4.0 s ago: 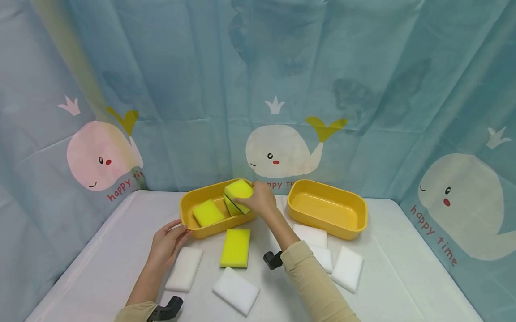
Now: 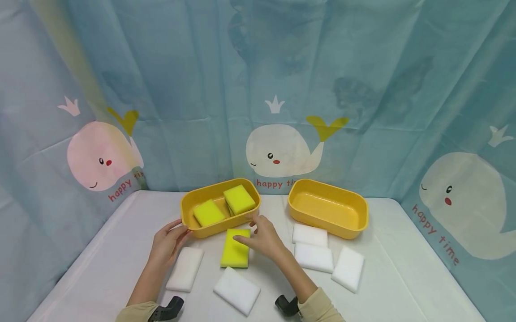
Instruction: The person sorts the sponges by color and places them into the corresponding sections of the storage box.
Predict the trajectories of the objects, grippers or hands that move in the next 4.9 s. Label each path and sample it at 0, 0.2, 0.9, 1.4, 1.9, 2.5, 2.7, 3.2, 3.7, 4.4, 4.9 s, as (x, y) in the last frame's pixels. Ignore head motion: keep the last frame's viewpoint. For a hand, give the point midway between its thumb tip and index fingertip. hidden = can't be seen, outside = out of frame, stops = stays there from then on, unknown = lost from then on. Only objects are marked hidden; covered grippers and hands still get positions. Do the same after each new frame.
yellow scouring sponge: (235, 248) (235, 248) (235, 248) (236, 248) (237, 247) (239, 244) (239, 244) (238, 244) (235, 242) (230, 232) (225, 219)
right hand: (234, 231) (233, 234) (230, 244) (232, 248) (234, 248) (235, 244) (235, 243) (235, 244) (232, 242) (227, 232) (221, 220)

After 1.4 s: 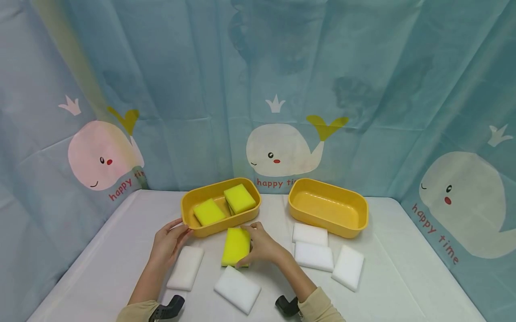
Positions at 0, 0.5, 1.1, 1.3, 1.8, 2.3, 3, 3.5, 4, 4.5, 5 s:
yellow scouring sponge: (236, 247) (237, 246) (239, 244) (239, 243) (238, 243) (236, 241) (231, 231) (225, 219) (218, 211) (211, 206) (209, 206)
right hand: (233, 247) (234, 247) (236, 243) (235, 242) (235, 243) (233, 241) (227, 231) (221, 219) (214, 211) (208, 206) (205, 205)

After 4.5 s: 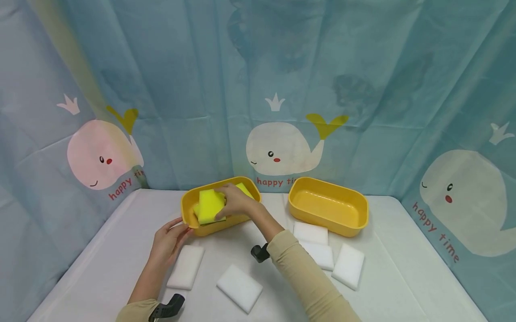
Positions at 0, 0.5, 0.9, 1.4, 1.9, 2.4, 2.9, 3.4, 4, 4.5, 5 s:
right hand: (208, 206) (205, 204) (203, 206) (204, 206) (205, 207) (205, 214) (209, 222) (222, 221) (249, 216) (274, 213) (301, 210)

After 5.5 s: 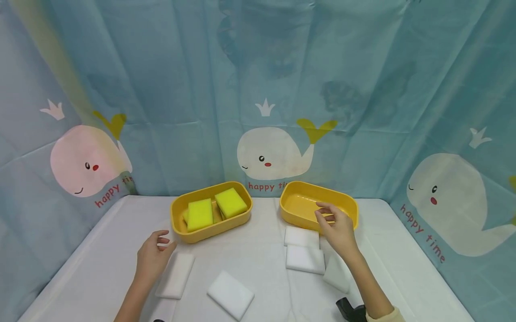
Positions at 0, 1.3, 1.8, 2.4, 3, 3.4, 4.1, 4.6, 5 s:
white sponge: (175, 276) (175, 276) (175, 276) (177, 276) (178, 276) (179, 274) (182, 270) (185, 267) (190, 265)
left hand: (164, 238) (173, 256) unknown
right hand: (312, 211) (352, 207) (361, 212) (356, 219) stops

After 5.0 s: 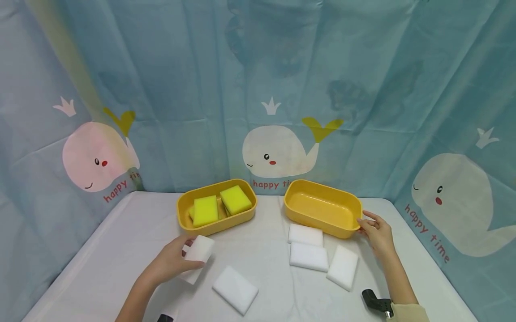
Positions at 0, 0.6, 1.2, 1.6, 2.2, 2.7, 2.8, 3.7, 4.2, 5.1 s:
white sponge: (196, 259) (208, 254) (220, 247) (231, 239) (248, 231) (258, 228) (259, 228) (277, 221) (289, 212) (299, 203)
left hand: (195, 252) (206, 247) (217, 241) (227, 235) (244, 226) (254, 223) (257, 223) (275, 216) (286, 209) (296, 201)

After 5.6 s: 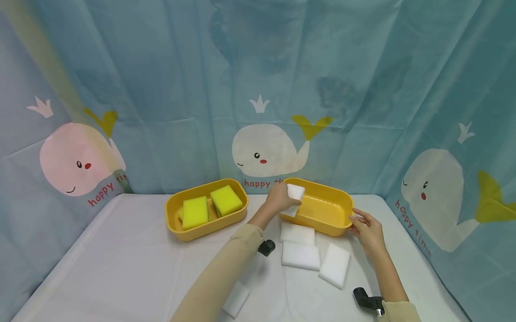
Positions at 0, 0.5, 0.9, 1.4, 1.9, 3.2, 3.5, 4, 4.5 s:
left hand: (290, 198) (291, 194) (292, 192) (295, 191) (293, 189) (285, 197) (282, 202) (271, 206) (260, 215)

